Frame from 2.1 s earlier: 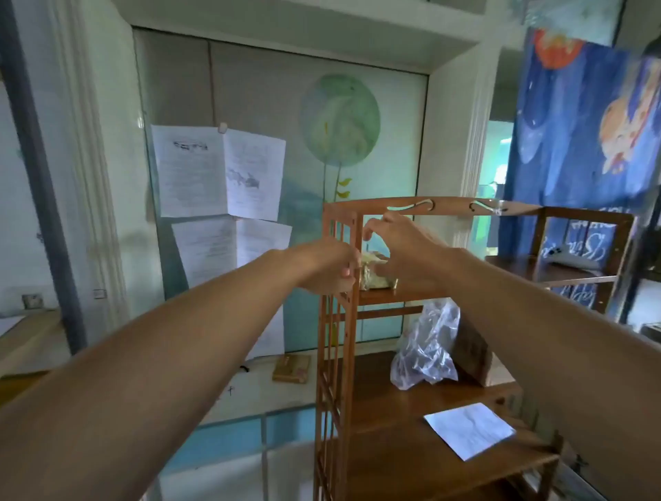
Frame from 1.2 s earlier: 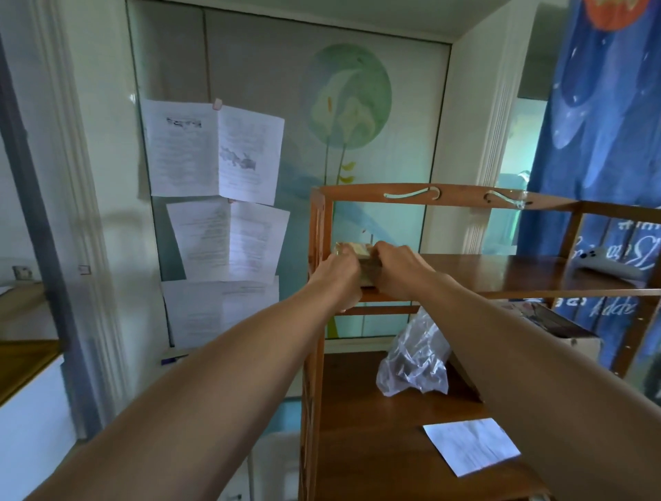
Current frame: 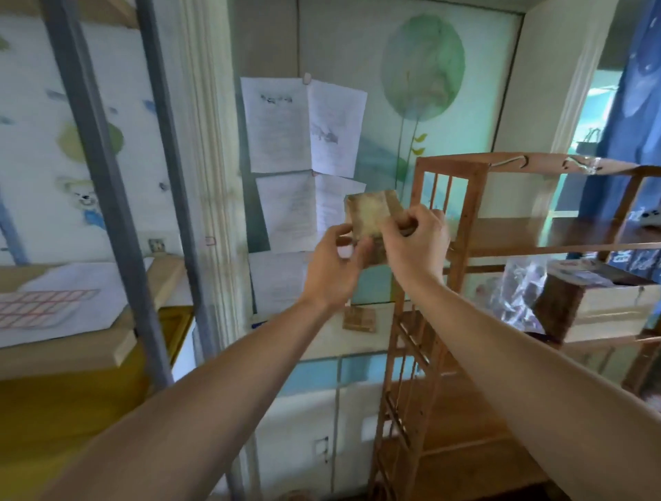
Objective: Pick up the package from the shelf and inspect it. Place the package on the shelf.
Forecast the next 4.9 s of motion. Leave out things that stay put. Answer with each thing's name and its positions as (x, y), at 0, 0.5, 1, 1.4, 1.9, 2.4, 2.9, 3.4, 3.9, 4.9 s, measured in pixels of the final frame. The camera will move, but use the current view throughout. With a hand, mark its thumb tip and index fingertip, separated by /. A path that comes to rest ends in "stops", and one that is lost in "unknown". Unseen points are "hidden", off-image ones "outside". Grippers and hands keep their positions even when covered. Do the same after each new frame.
small tape-wrapped package with yellowed label: (374, 224) (333, 244) (305, 283) (65, 378) outside outside outside outside outside outside
left hand: (366, 233)/(352, 224) (314, 259)/(308, 246) (292, 311)/(268, 295) (34, 437)/outside outside outside outside outside outside outside
right hand: (388, 223)/(396, 231) (344, 254)/(356, 228) (327, 291)/(318, 265) (128, 377)/(122, 327) outside outside outside outside outside outside

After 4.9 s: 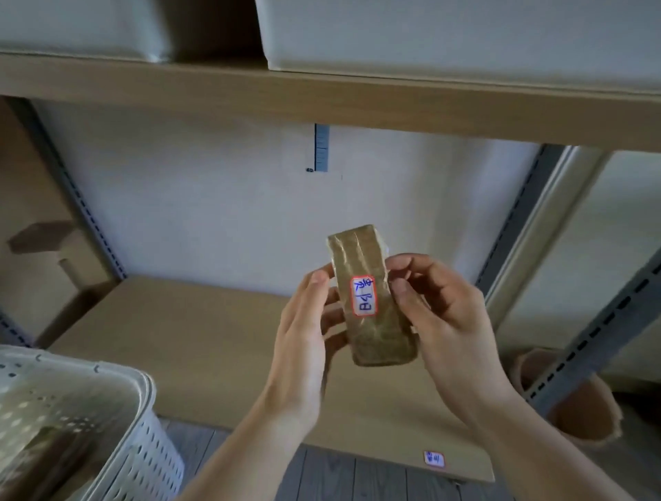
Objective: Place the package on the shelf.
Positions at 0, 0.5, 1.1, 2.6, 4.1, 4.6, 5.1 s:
small tape-wrapped package with yellowed label: (370, 296) (353, 291) (357, 252) (337, 282) (350, 269) (349, 250) (310, 249)
left hand: (340, 279)/(364, 272) (340, 284)/(316, 244) (305, 273)/(292, 286) (279, 273)/(301, 268) (307, 290)/(299, 258) (304, 322)/(271, 224) (293, 315)/(270, 265)
right hand: (398, 282)/(385, 275) (369, 276)/(354, 283) (414, 264)/(420, 248) (376, 279)/(388, 222) (376, 278)/(388, 222) (400, 302)/(405, 255) (328, 292)/(339, 256)

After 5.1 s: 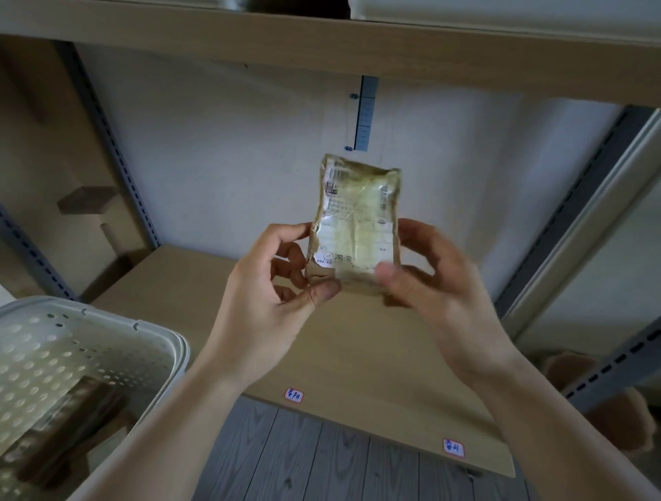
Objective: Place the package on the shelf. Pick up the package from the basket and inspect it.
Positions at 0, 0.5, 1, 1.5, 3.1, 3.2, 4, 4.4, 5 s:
small tape-wrapped package with yellowed label: (355, 223) (314, 280) (325, 295) (331, 295) (322, 295) stops
crumpled cardboard box with white label: (105, 444) hidden hidden hidden hidden (109, 438) (390, 294) (496, 268) (461, 264)
left hand: (340, 285)/(317, 235) (286, 287)/(296, 277) (307, 309)/(306, 304) (307, 305)/(309, 292) unknown
right hand: (379, 265)/(386, 232) (319, 293)/(337, 286) (334, 293)/(346, 301) (339, 313)/(350, 305) unknown

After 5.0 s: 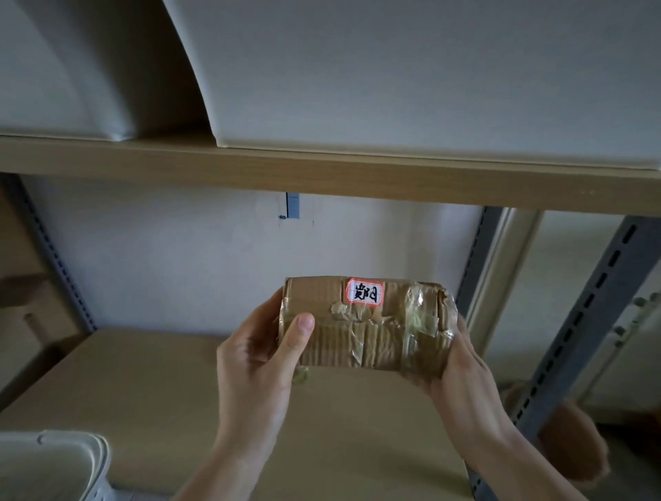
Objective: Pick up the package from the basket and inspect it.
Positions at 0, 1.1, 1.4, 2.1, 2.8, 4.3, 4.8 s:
crumpled cardboard box with white label: (367, 325) (336, 340) (335, 334) (352, 343) (370, 350) (336, 331) (263, 362)
left hand: (312, 316)/(309, 296) (298, 339)/(325, 317) (286, 328)/(296, 287) (312, 349)/(314, 302) (339, 366)/(318, 308) (268, 342)/(256, 293) (208, 386)/(219, 360)
right hand: (430, 318)/(417, 293) (368, 347)/(394, 287) (374, 334)/(384, 288) (373, 326)/(405, 272) (373, 330)/(417, 263) (379, 351)/(380, 333) (337, 351)/(337, 319)

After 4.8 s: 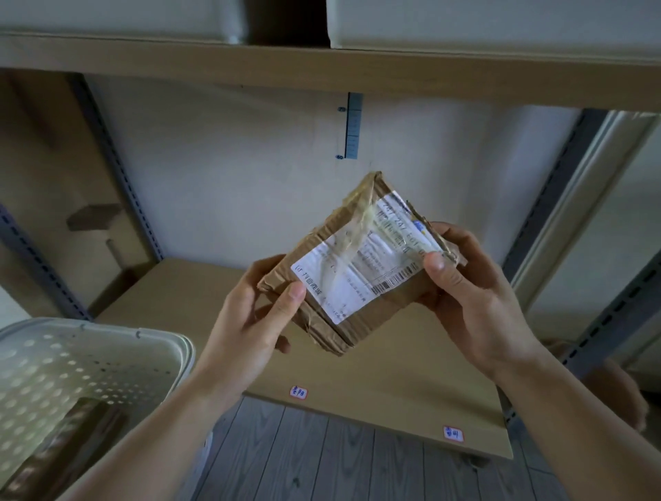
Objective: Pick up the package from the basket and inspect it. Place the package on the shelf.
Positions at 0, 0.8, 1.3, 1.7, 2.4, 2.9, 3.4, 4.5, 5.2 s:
crumpled cardboard box with white label: (356, 262) (339, 281) (341, 267) (318, 305) (323, 333) stops
long cardboard box with red-printed tape: (67, 444) (67, 444) (67, 444) (67, 444) (67, 444) (67, 444) hidden (101, 448) (144, 339)
left hand: (303, 282)/(306, 266) (317, 294)/(322, 298) (306, 273)/(308, 265) (297, 324)/(294, 308) (301, 331)/(300, 329) (292, 317)/(276, 301) (158, 325)/(159, 291) (35, 436)/(45, 465) (48, 305)/(84, 319)
right hand: (427, 257)/(418, 236) (354, 282)/(363, 272) (361, 297)/(379, 236) (340, 333)/(354, 293) (342, 352)/(344, 331) (323, 345)/(331, 311) (225, 339)/(242, 275) (70, 430)/(88, 416) (152, 343)/(163, 290)

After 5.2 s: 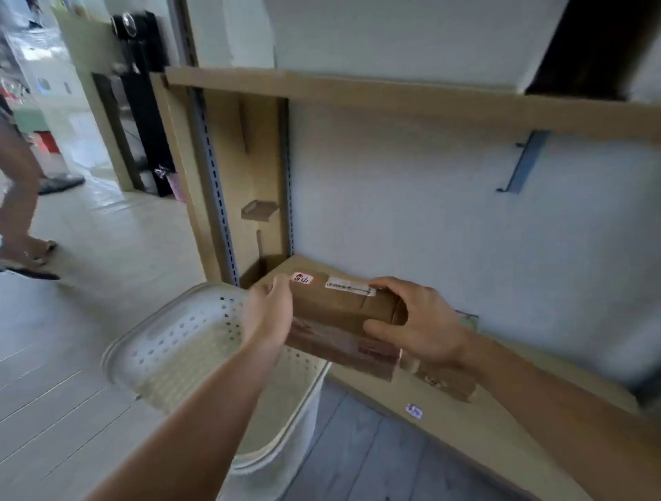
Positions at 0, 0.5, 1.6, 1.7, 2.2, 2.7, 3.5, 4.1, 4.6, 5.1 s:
long cardboard box with red-printed tape: (341, 320) outside (638, 319) (645, 313) (645, 308) (660, 303) outside outside (615, 371) (608, 413)
left hand: (284, 275)/(298, 292) (623, 331)/(624, 321) (567, 287)/(585, 281) (570, 292)/(587, 277) (563, 278)/(569, 284) (582, 288)/(573, 265) (631, 279)/(634, 233) (607, 274)/(605, 289) (559, 334)/(554, 330) (566, 384)/(557, 380)
right hand: (362, 326)/(363, 284) outside outside outside outside outside outside outside outside outside

